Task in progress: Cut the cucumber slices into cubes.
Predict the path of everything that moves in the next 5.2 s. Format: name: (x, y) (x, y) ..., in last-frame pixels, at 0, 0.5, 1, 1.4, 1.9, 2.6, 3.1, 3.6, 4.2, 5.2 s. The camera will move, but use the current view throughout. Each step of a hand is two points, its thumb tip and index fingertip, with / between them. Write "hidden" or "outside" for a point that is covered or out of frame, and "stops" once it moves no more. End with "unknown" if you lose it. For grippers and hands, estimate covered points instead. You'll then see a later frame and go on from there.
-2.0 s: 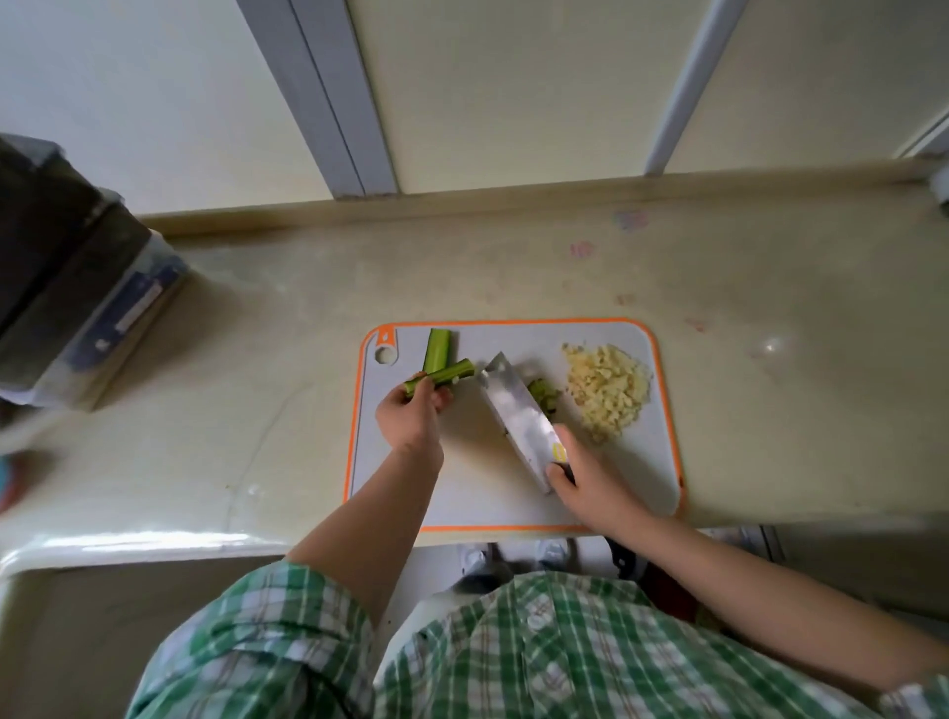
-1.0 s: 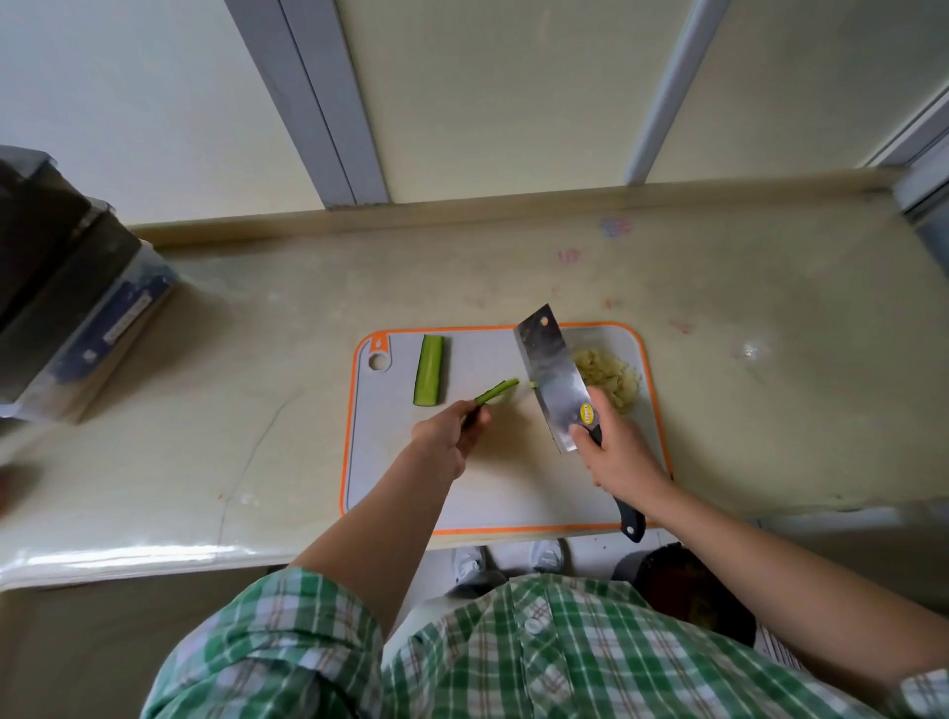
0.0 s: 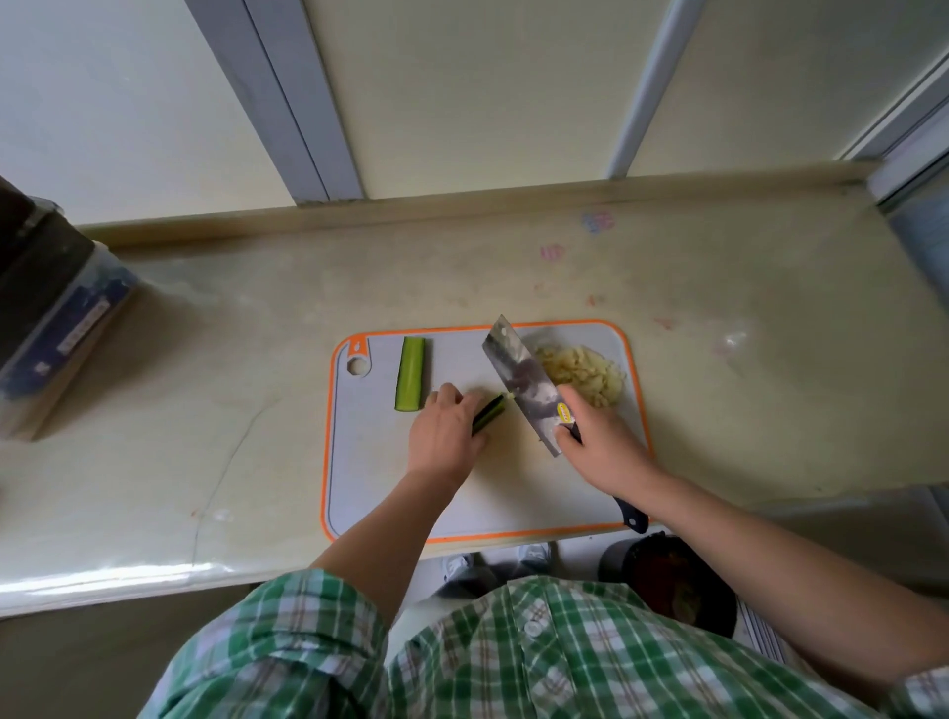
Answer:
cleaver with black handle: (537, 397) (525, 401) (512, 402) (524, 397) (525, 401) (522, 400) (527, 392) (513, 405) stops
bunch of cucumber strips: (485, 414) (492, 418) (493, 419) (497, 422) (508, 420) stops
left hand: (481, 425)/(480, 390) (485, 416)/(480, 412) (487, 415)/(477, 418) (488, 421)/(485, 416) (497, 418)/(496, 416) (493, 421)/(491, 418) (497, 427)/(490, 418) (489, 424)/(487, 420) (483, 429)/(480, 426) (490, 430)/(493, 422)
right hand: (562, 422)/(556, 402) (546, 424)/(539, 396) (539, 439)/(530, 403) (546, 429)/(545, 401) (552, 436)/(545, 405) (550, 434)/(545, 414) (550, 425)/(547, 399) (541, 441)/(537, 415) stops

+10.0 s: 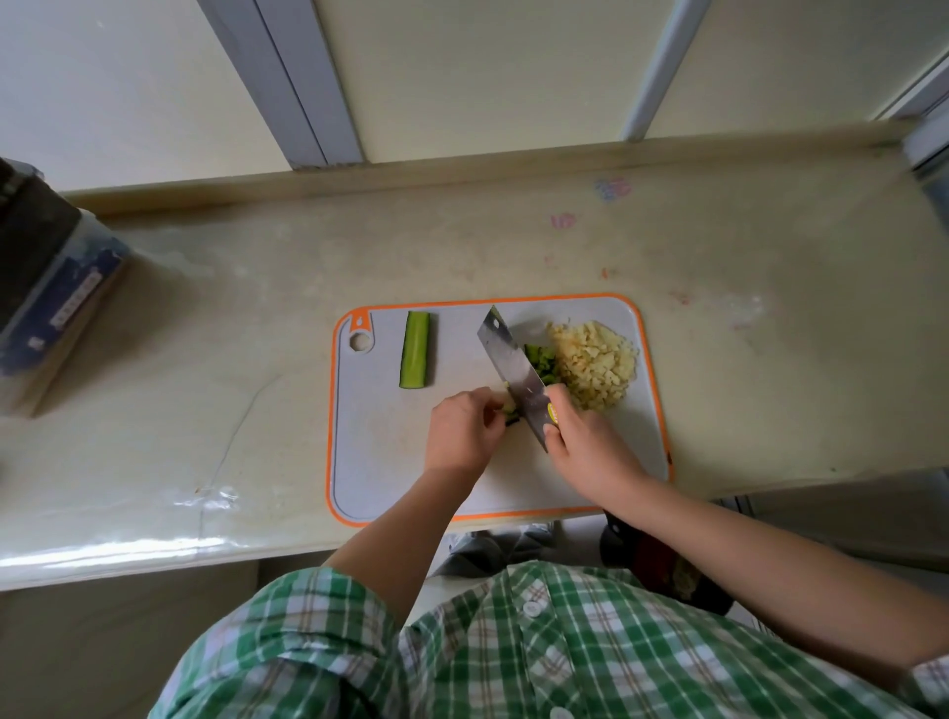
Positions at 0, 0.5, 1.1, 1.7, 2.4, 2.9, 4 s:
cleaver with black handle: (525, 387) (515, 397) (520, 412) (556, 390) (538, 392) (568, 387) (555, 387)
thick cucumber slice: (415, 350) (415, 350) (415, 350) (417, 346) (491, 386) (498, 379) (502, 366)
left hand: (498, 412)/(502, 407) (498, 414)/(498, 416) (462, 390)/(459, 398) (425, 371)/(401, 351) (482, 396)/(457, 377) (530, 391)/(474, 372) (439, 388)/(435, 373)
right hand: (549, 422)/(548, 400) (540, 437)/(536, 410) (546, 441)/(545, 422) (566, 418)/(565, 402) (550, 421)/(548, 406) (578, 418)/(575, 397) (573, 419)/(570, 397)

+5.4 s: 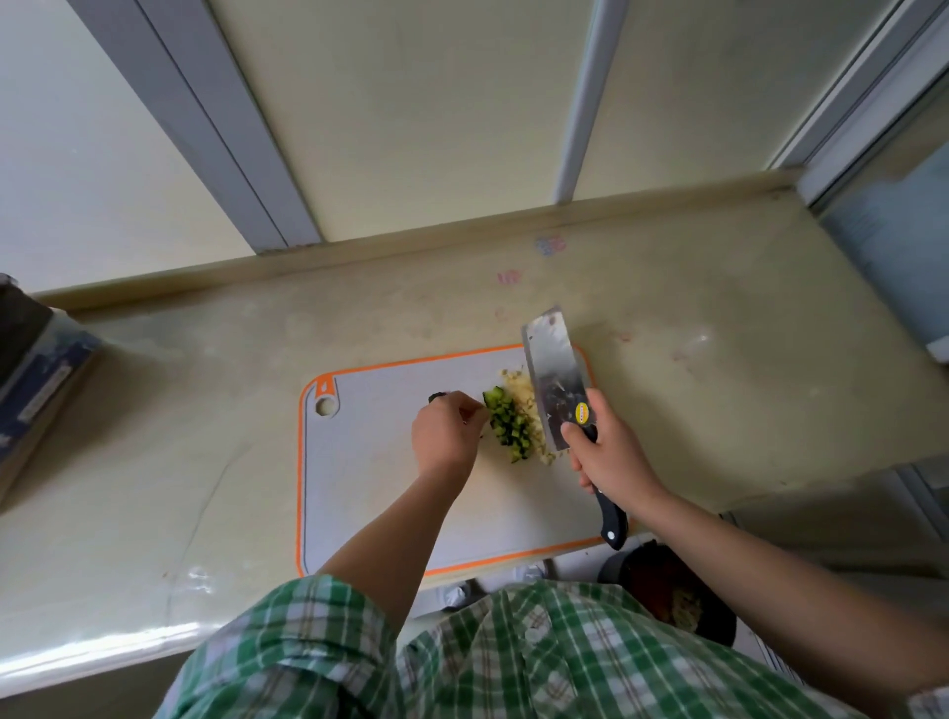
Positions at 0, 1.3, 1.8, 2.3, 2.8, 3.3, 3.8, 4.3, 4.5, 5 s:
cleaver with black handle: (562, 394) (464, 439) (450, 431) (464, 433) (498, 401) (561, 368) (562, 365) (543, 371) (529, 385) (518, 414)
thick cucumber slice: (439, 399) (439, 399) (439, 399) (439, 399) (439, 399) (439, 399) (439, 399) (439, 399) (462, 436) (396, 433)
thin dark cucumber strip: hidden hidden (482, 413) (482, 413) (482, 413) (482, 413) (486, 416) (461, 390) (439, 400) (436, 424)
left hand: (482, 408)/(480, 414) (426, 421)/(455, 432) (410, 422)/(437, 429) (432, 417)/(460, 429) (470, 382)/(494, 403) (458, 422)/(446, 408) (464, 406)/(470, 391) (429, 406)/(445, 387) (441, 408)/(427, 410) (404, 445)/(380, 456)
right hand: (567, 422)/(567, 400) (498, 438)/(487, 412) (504, 447)/(479, 416) (477, 408)/(464, 384) (520, 445)/(506, 402) (575, 400)/(587, 409) (579, 397)/(591, 406) (561, 403)/(570, 412) (548, 418)/(563, 430) (538, 450)/(548, 457)

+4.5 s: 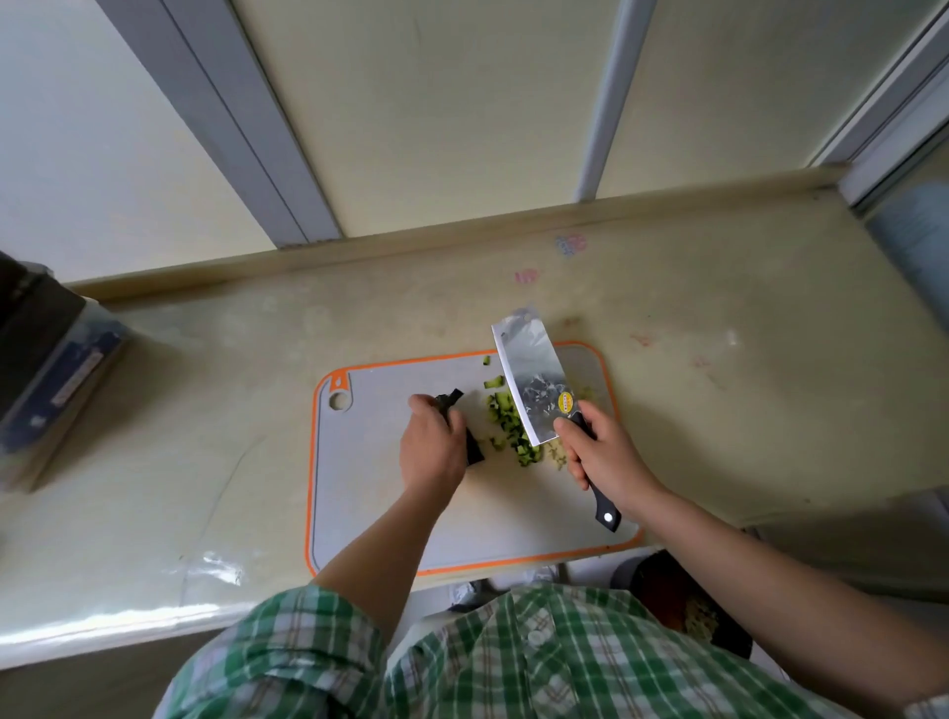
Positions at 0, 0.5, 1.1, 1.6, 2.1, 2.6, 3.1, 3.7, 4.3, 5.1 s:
cleaver with black handle: (540, 388) (528, 418) (507, 431) (470, 437) (464, 431) (461, 429) (458, 431) (454, 431) (454, 432) (453, 443)
thick cucumber slice: (466, 440) (403, 434) (355, 453) stops
thin dark cucumber strip: (446, 402) (443, 425) (439, 453) (441, 459) (438, 463) (430, 470) (429, 474) (426, 477) (430, 476) (436, 473)
left hand: (450, 408)/(437, 409) (414, 443)/(389, 452) (441, 452)/(431, 452) (439, 462)/(434, 463) (434, 467)/(433, 469) (432, 474)/(428, 474) (435, 475)/(430, 472) (435, 481)/(426, 478) (428, 477)/(429, 478) (432, 474)/(435, 477)
right hand: (559, 423)/(572, 436) (547, 455)/(556, 462) (530, 470)/(535, 468) (504, 467)/(505, 467) (497, 462)/(496, 462) (490, 462)/(488, 460) (487, 463)/(484, 460) (483, 463)/(482, 462) (484, 464)/(482, 462) (483, 475)/(481, 470)

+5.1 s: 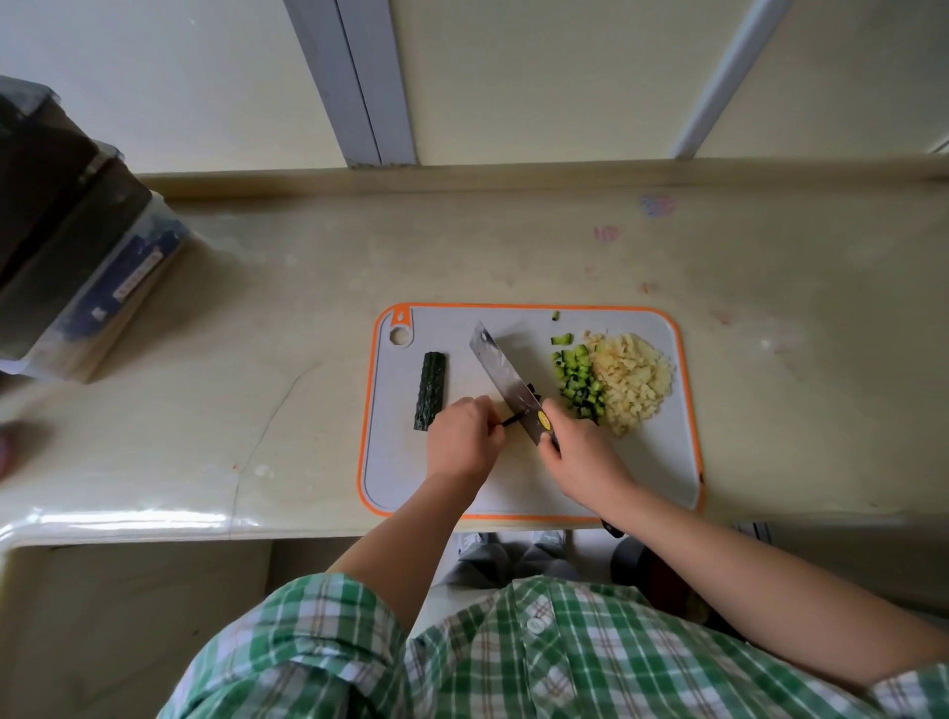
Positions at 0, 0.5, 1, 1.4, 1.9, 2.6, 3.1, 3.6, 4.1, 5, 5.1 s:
cleaver with black handle: (519, 394) (511, 395) (505, 398) (517, 398) (572, 385) (543, 392) (517, 393) stops
thick cucumber slice: (430, 390) (430, 390) (430, 390) (430, 390) (441, 391) (487, 409) stops
left hand: (492, 423)/(493, 426) (492, 424)/(492, 424) (491, 422)/(494, 420) (464, 405)/(461, 396) (448, 412)/(428, 390) (497, 418)/(469, 393) (487, 399)/(462, 390) (488, 400)/(465, 389) stops
right hand: (548, 431)/(546, 425) (539, 432)/(537, 425) (533, 435)/(530, 428) (537, 436)/(535, 436) (592, 423)/(593, 424) (568, 426)/(568, 430) (547, 423)/(554, 428) (545, 416)/(550, 423) (541, 426)/(546, 436) (535, 435)/(539, 441) (536, 425)/(542, 435)

